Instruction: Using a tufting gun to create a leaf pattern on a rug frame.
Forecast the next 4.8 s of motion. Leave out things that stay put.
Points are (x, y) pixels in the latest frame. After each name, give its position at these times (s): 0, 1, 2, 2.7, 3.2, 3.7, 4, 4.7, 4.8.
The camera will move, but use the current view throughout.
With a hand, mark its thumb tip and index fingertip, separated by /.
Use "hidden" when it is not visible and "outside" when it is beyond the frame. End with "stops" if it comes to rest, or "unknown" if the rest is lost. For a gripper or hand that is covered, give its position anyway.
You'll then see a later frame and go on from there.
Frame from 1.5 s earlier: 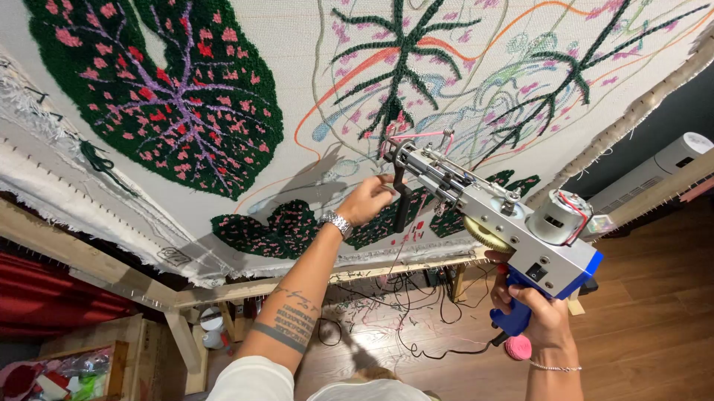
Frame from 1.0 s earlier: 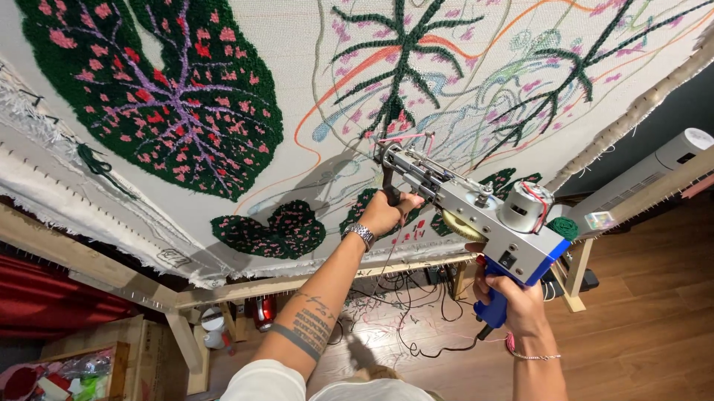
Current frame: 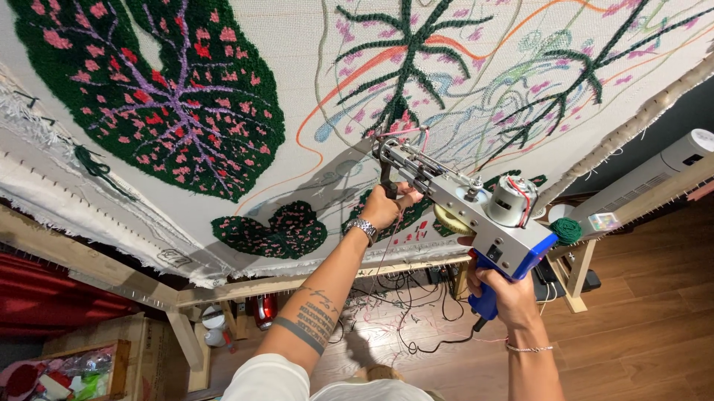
silver and blue tufting gun: (474, 217) (479, 217) (449, 207) (472, 212) (500, 222) (509, 228) (500, 227) (495, 225) (495, 224)
left hand: (421, 197)/(412, 191) (420, 197)/(411, 190) (402, 181)/(394, 179) (416, 182)/(409, 176) (432, 198)/(427, 195) (438, 195)/(431, 196) (431, 197)/(425, 200) (423, 202)/(423, 200) (422, 202)/(422, 200)
right hand: (480, 273)/(473, 248) (489, 275)/(481, 248) (451, 256)/(442, 241) (468, 263)/(468, 243) (502, 275)/(505, 263) (510, 285)/(513, 265) (505, 285)/(502, 270) (498, 280)/(492, 262) (497, 279)/(495, 264)

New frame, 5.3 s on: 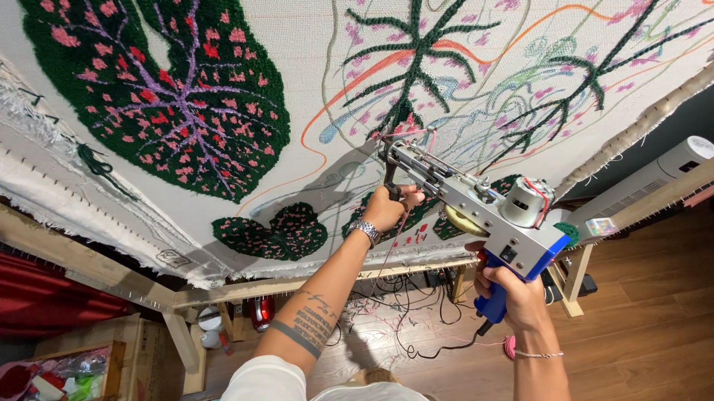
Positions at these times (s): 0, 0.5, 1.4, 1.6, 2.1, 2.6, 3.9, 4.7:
silver and blue tufting gun: (484, 217) (458, 209) (477, 212) (498, 217) (515, 222) (531, 227) (511, 222) (509, 217)
left hand: (422, 197)/(417, 190) (408, 183)/(400, 179) (420, 187)/(409, 175) (430, 197)/(418, 193) (436, 190)/(439, 193) (447, 194)/(440, 197) (432, 203)/(433, 197) (430, 194)/(429, 193)
right hand: (490, 271)/(482, 251) (455, 258)/(446, 242) (478, 264)/(474, 243) (503, 279)/(496, 256) (519, 289)/(511, 263) (533, 294)/(522, 259) (517, 285)/(509, 246) (514, 280)/(505, 249)

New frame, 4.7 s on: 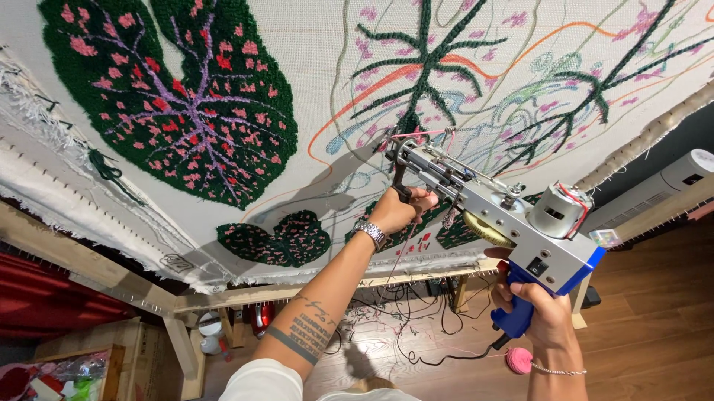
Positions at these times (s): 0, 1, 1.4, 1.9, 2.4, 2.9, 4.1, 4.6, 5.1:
silver and blue tufting gun: (513, 225) (460, 210) (461, 210) (469, 209) (484, 211) (530, 228) stops
left hand: (436, 201)/(434, 199) (410, 177)/(404, 178) (411, 175)/(405, 175) (405, 179)/(414, 166) (407, 187)/(414, 174) (446, 199)/(443, 192) (429, 203)/(439, 196) (438, 207)/(444, 199) (427, 208)/(439, 199)
right hand: (517, 287)/(509, 256) (458, 263)/(455, 240) (457, 262)/(455, 243) (467, 258)/(465, 245) (481, 265)/(480, 252) (535, 294)/(526, 270) (532, 287)/(519, 256) stops

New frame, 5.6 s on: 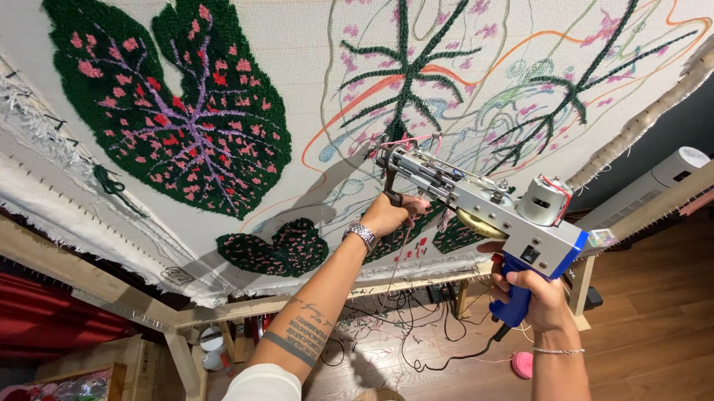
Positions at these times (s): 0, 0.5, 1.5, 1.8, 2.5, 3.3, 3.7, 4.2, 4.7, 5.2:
silver and blue tufting gun: (503, 219) (499, 217) (466, 210) (473, 209) (496, 219) (536, 227) (535, 229) (538, 231) (542, 232) (531, 236)
left hand: (413, 212)/(425, 202) (418, 205)/(423, 200) (411, 183)/(407, 183) (412, 181)/(407, 180) (426, 195)/(421, 193) (393, 168)/(386, 182) (370, 142)/(364, 141) (391, 156)/(378, 156) (382, 142)/(379, 141) (403, 207)/(401, 182)
right hand: (515, 276)/(501, 254) (512, 273)/(489, 246) (467, 262)/(458, 245) (472, 261)/(463, 241) (501, 266)/(499, 253) (541, 276)/(535, 251) (543, 281)/(537, 254) (547, 285)/(542, 261) (552, 289)/(546, 266) (539, 291)/(535, 267)

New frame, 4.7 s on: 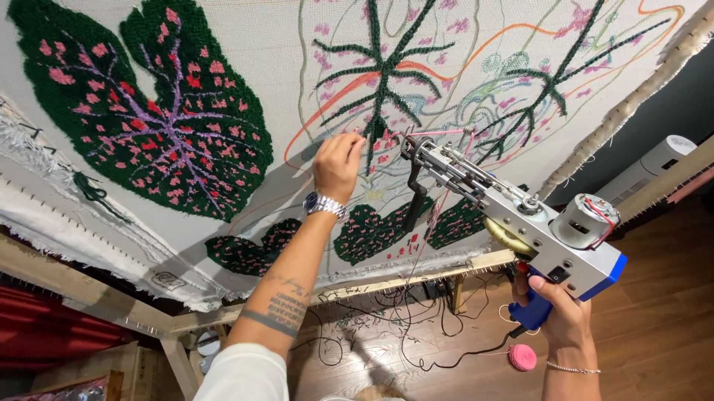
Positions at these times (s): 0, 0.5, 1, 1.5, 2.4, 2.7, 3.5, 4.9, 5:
silver and blue tufting gun: (524, 225) (514, 229) (497, 228) (502, 228) (527, 240) (532, 239) (524, 236) (477, 214) (474, 213)
left hand: (364, 141)/(361, 140) (388, 206)/(385, 180) (418, 204)/(418, 206) (417, 204)/(418, 207) (441, 220)/(440, 223) (435, 219)/(443, 215) (436, 218)/(439, 221) (403, 193)/(403, 203) (403, 193)/(403, 203)
right hand: (536, 282)/(529, 258) (523, 284)/(520, 260) (502, 278)/(499, 264) (502, 286)/(500, 276) (533, 301)/(518, 273) (535, 299)/(516, 270) (531, 295)/(518, 261) (483, 269)/(468, 246) (480, 267)/(473, 251)

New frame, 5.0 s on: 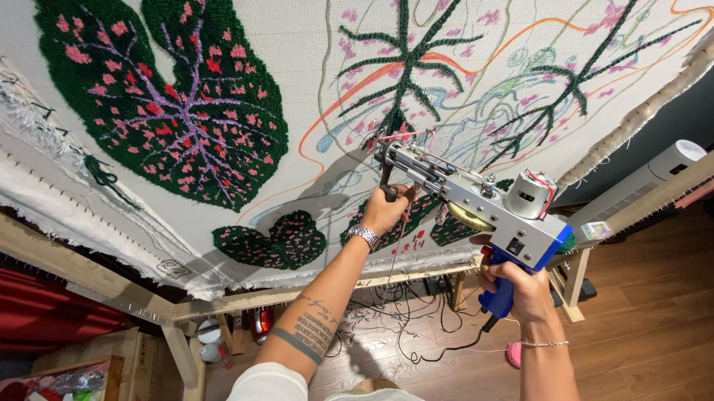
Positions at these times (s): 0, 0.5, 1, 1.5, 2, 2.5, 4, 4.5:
silver and blue tufting gun: (490, 213) (470, 209) (466, 206) (477, 207) (503, 213) (537, 227) (524, 230) (523, 229)
left hand: (417, 190)/(415, 200) (409, 183)/(402, 183) (409, 179)/(401, 179) (414, 177)/(408, 173) (429, 186)/(425, 177) (450, 198)/(453, 199) (441, 211)/(441, 208) (441, 209)/(417, 213)
right hand: (495, 268)/(487, 252) (472, 261)/(462, 239) (468, 257)/(463, 239) (477, 259)/(470, 240) (505, 272)/(501, 251) (544, 295)/(531, 266) (533, 292)/(517, 265) (530, 289)/(519, 262)

